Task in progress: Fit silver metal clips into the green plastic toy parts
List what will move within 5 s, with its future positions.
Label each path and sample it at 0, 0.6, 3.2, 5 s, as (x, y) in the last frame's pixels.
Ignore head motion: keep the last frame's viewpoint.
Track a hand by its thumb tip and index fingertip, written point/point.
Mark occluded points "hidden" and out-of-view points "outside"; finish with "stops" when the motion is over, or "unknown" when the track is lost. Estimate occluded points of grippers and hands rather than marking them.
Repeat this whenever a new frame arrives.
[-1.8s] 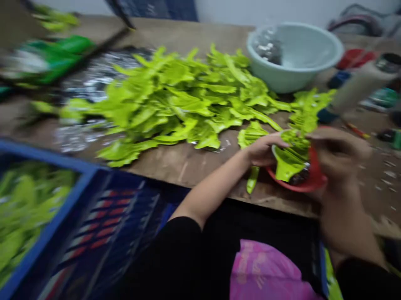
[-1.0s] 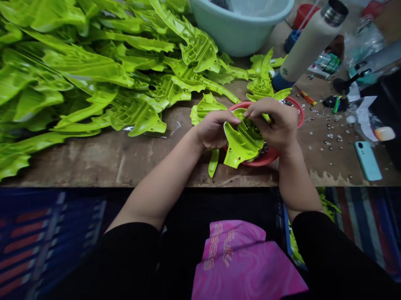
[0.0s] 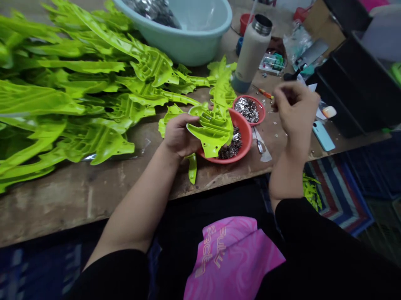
green plastic toy part: (214, 127) (211, 111) (215, 115) hidden
thin metal tool: (259, 141) (261, 137) (224, 116) (270, 136)
left hand: (201, 117)/(211, 113) (207, 119)/(200, 101) (215, 118)/(208, 105) (199, 190)/(194, 179)
right hand: (266, 97)/(263, 98) (271, 140)/(276, 136) (207, 113)/(239, 116) unknown

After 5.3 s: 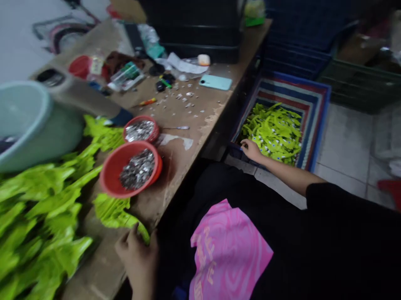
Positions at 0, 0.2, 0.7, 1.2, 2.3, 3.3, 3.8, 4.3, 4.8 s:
green plastic toy part: (114, 212) (119, 218) (37, 214) (67, 189) (82, 177) (85, 173) (87, 172) (88, 173) (89, 175)
left hand: (155, 224)/(138, 221) (116, 275)/(121, 259) unknown
right hand: (239, 145)/(240, 143) (197, 184)/(188, 178) (93, 223)/(43, 217) (150, 164)/(145, 166) (135, 169)/(137, 169) (58, 182)/(94, 172) (57, 183)/(93, 174) (85, 150)/(82, 153) (135, 127)/(137, 131)

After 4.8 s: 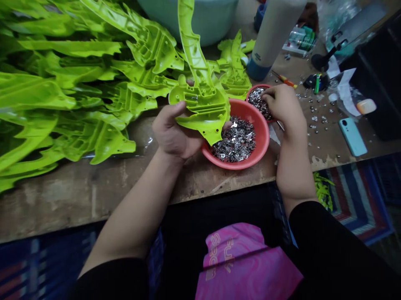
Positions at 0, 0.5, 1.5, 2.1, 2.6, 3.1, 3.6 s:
green plastic toy part: (203, 102) (205, 102) (219, 114) (219, 139) (219, 140) (213, 114) (213, 101)
left hand: (189, 100)/(197, 77) (193, 105)/(205, 98) (204, 129)/(219, 98) (214, 139)/(238, 112) (213, 136)/(236, 112) (205, 105)/(207, 94) (204, 104)/(203, 88)
right hand: (263, 99)/(256, 100) (258, 103)/(252, 96) (252, 83)/(255, 82) (230, 116)/(217, 115) (222, 120)/(217, 118) (287, 122)/(287, 121) (263, 121)/(265, 122)

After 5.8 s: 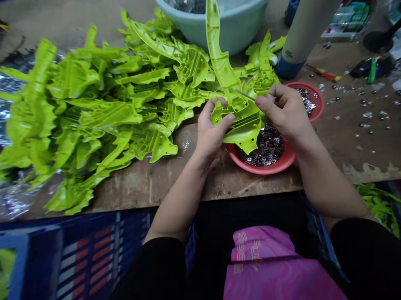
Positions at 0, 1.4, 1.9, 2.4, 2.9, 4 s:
green plastic toy part: hidden hidden (202, 220) (226, 183) (215, 94) (227, 106)
thin metal tool: (246, 96) (316, 140) stops

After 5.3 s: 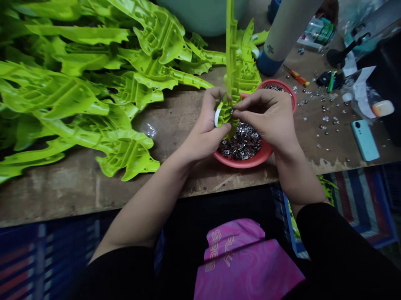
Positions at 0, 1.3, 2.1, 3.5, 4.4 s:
green plastic toy part: (229, 104) (220, 102) (233, 140) (231, 114) (232, 109)
thin metal tool: (287, 138) (287, 138) hidden (247, 114) (266, 101)
right hand: (227, 111)/(238, 109) (275, 92)/(271, 88) (237, 116)/(227, 122) (234, 122)/(252, 123) (266, 92)/(275, 106)

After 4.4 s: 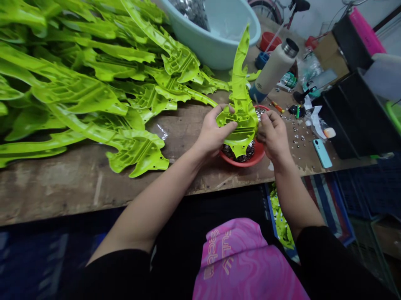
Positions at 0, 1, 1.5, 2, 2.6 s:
green plastic toy part: (239, 121) (327, 205) hidden hidden hidden
green plastic toy part: (138, 152) (140, 147) (131, 186) (221, 171) (221, 97)
thin metal tool: (258, 119) (268, 147) stops
left hand: (241, 124)/(229, 115) (188, 171)/(185, 157) (155, 217)/(185, 204) unknown
right hand: (264, 112)/(266, 122) (319, 204)/(320, 206) (277, 195)/(268, 198) (253, 184)/(223, 163) (234, 143)/(230, 144)

